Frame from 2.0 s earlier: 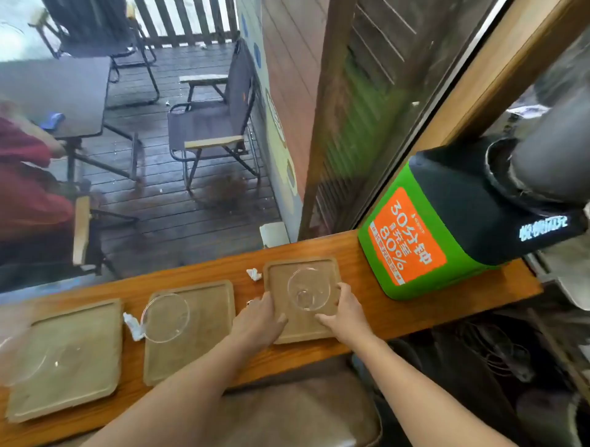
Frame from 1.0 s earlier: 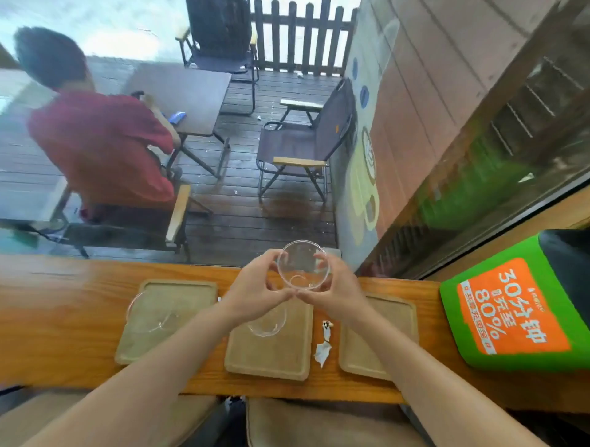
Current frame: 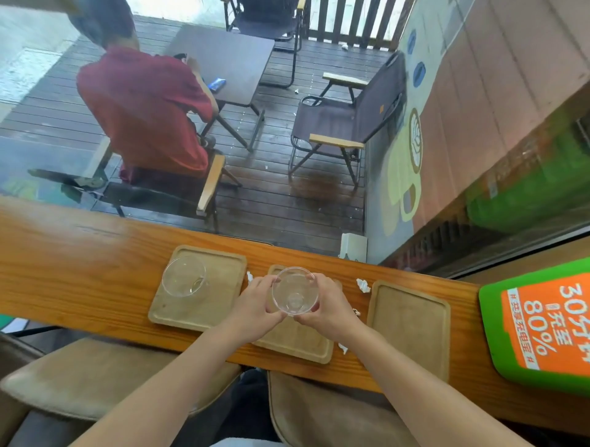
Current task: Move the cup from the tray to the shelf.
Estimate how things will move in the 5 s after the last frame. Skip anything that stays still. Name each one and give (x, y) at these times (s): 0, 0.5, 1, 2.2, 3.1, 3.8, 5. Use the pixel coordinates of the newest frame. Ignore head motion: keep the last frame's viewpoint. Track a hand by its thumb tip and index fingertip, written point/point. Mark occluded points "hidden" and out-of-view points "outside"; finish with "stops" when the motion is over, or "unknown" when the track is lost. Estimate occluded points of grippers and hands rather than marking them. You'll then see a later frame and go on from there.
clear plastic cup: (295, 291) (295, 294) (295, 295) (162, 246) (182, 268) (184, 274) (225, 264)
clear plastic cup: (295, 300) (295, 300) (295, 301) (157, 255) (178, 273) (181, 278) (219, 270)
clear plastic cup: (185, 277) (185, 277) (185, 277) (185, 277) (185, 277) (183, 282) (221, 275)
left hand: (288, 309)/(282, 278) (294, 311)/(287, 276) (289, 318)/(283, 281) (152, 269)/(152, 236) (173, 286)/(177, 256) (176, 294)/(180, 259) (210, 295)/(225, 254)
right hand: (289, 314)/(302, 273) (290, 315)/(302, 276) (295, 322)/(304, 280) (150, 273)/(165, 246) (174, 288)/(191, 261) (176, 295)/(194, 264) (201, 289)/(238, 261)

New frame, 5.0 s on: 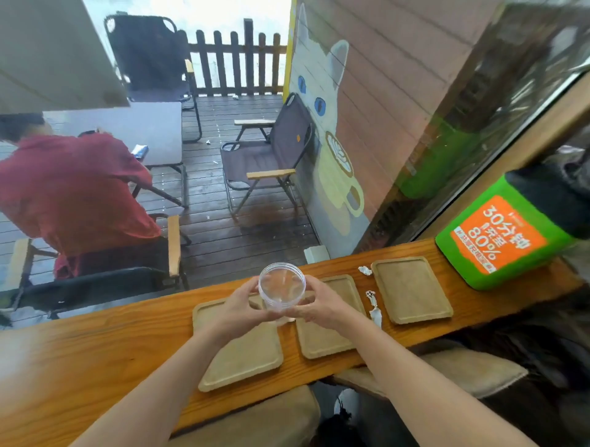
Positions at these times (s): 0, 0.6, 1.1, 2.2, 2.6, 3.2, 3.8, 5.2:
clear plastic cup: (281, 285) (486, 311) outside outside outside outside outside outside
clear plastic cup: (281, 290) (479, 320) outside outside outside outside outside hidden
clear plastic cup: (281, 296) (471, 328) outside outside outside outside outside hidden
left hand: (288, 313)/(275, 278) (486, 347)/(478, 305) outside outside outside outside outside outside
right hand: (279, 310)/(288, 279) (478, 334)/(481, 303) outside outside outside outside outside outside

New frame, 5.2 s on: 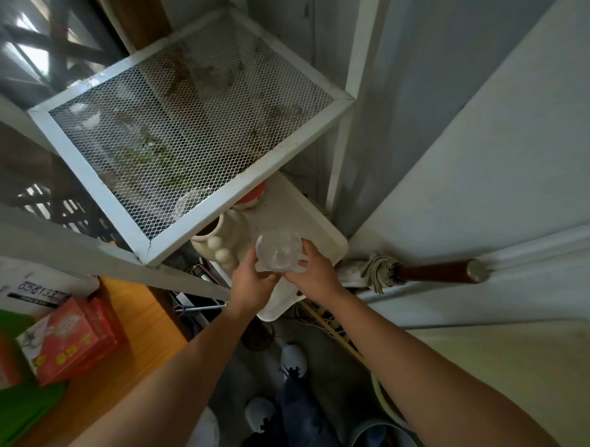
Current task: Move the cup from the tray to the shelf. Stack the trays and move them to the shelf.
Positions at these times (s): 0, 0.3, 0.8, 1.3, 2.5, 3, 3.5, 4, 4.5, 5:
clear plastic cup: (278, 251) (280, 254) (279, 257) (274, 264) hidden hidden hidden hidden hidden hidden
left hand: (282, 273)/(266, 245) (283, 276)/(267, 246) (282, 277)/(265, 252) (261, 319)/(254, 305) outside outside outside outside outside outside
right hand: (278, 270)/(293, 239) (278, 275)/(295, 242) (277, 275)/(294, 246) (288, 307)/(303, 287) outside outside outside outside outside outside

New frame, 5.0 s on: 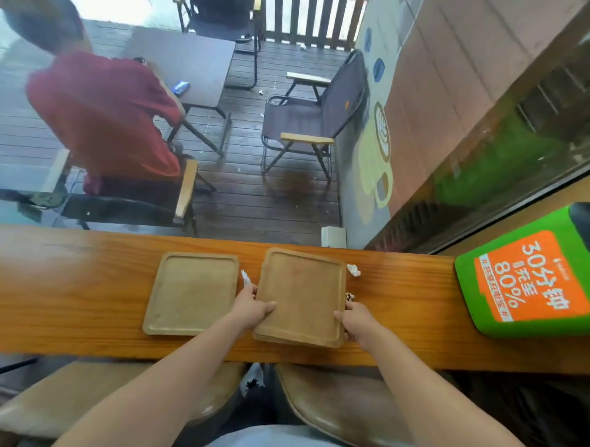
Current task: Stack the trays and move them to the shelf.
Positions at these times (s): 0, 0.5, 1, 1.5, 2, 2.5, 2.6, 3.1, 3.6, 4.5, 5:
square wooden tray: (301, 297) (299, 303) (294, 301) (297, 302) (297, 302) (303, 314) (305, 317) (299, 307) (240, 295) (192, 291) (196, 293)
square wooden tray: (293, 340) hidden hidden hidden hidden hidden hidden hidden hidden (184, 297) hidden
left hand: (277, 303)/(263, 292) (275, 309)/(262, 301) (268, 306)/(256, 300) (266, 309)/(260, 308) (267, 305)/(261, 305) (273, 311)/(261, 307) (270, 324)/(263, 314) (263, 325)/(251, 309) (195, 314)/(196, 301) (147, 305)/(148, 293) (150, 305)/(155, 298)
right hand: (336, 312)/(334, 309) (335, 319)/(332, 317) (322, 316)/(335, 306) (319, 312)/(338, 307) (321, 314)/(338, 309) (332, 324)/(342, 327) (336, 330)/(344, 332) (332, 316)/(336, 310) (274, 305)/(279, 300) (223, 303)/(230, 298) (227, 309)/(231, 303)

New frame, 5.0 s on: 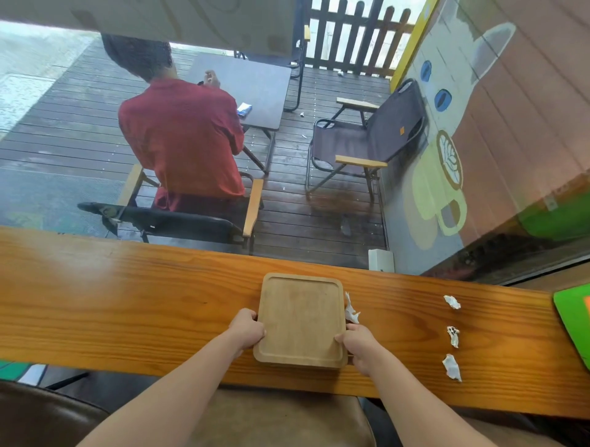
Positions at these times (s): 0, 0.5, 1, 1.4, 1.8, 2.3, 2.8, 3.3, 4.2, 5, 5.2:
square wooden tray: (301, 319) (300, 318) (299, 319) (300, 318) (299, 321) (298, 316) (382, 351) outside outside outside outside
square wooden tray: hidden hidden hidden hidden hidden hidden (377, 355) outside outside outside hidden
square wooden tray: hidden hidden hidden hidden hidden hidden (367, 345) outside outside outside hidden
left hand: (261, 330)/(262, 322) (261, 328)/(262, 322) (260, 330)/(262, 322) (269, 318)/(264, 320) (271, 309)/(256, 323) (272, 300)/(260, 309) (356, 323)/(330, 328) outside outside outside outside
right hand: (338, 338)/(336, 330) (336, 340)/(334, 333) (337, 334)/(338, 328) (330, 333)/(335, 330) (323, 318)/(336, 330) (325, 317)/(331, 328) (427, 364)/(427, 371) outside outside outside outside

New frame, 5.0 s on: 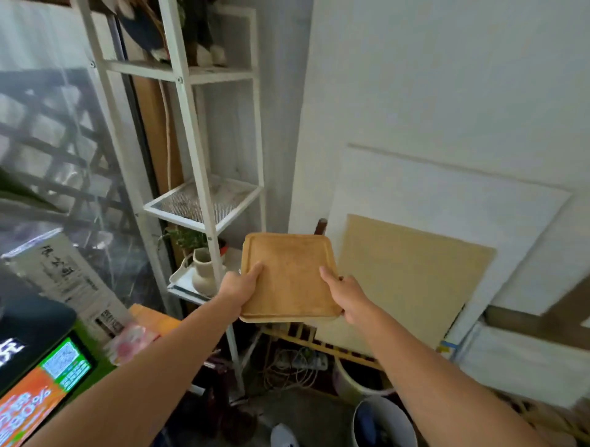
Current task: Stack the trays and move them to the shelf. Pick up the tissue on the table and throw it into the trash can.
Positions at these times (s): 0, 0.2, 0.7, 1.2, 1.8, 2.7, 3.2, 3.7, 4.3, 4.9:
square wooden tray: (289, 276) (285, 227) (244, 187) (223, 187) (216, 189) (217, 190) (217, 190) (217, 190) hidden hidden
left hand: (263, 259)/(253, 276) (262, 216)/(250, 234) (219, 184)/(210, 210) (203, 186)/(203, 208) (197, 201)/(198, 214) (235, 211)/(228, 217) (219, 329)/(202, 327) outside unknown
right hand: (319, 263)/(326, 281) (309, 214)/(315, 231) (256, 170)/(263, 182) (231, 173)/(238, 185) (224, 177)/(230, 186) (261, 191)/(264, 193) (249, 288)/(254, 288) outside outside outside

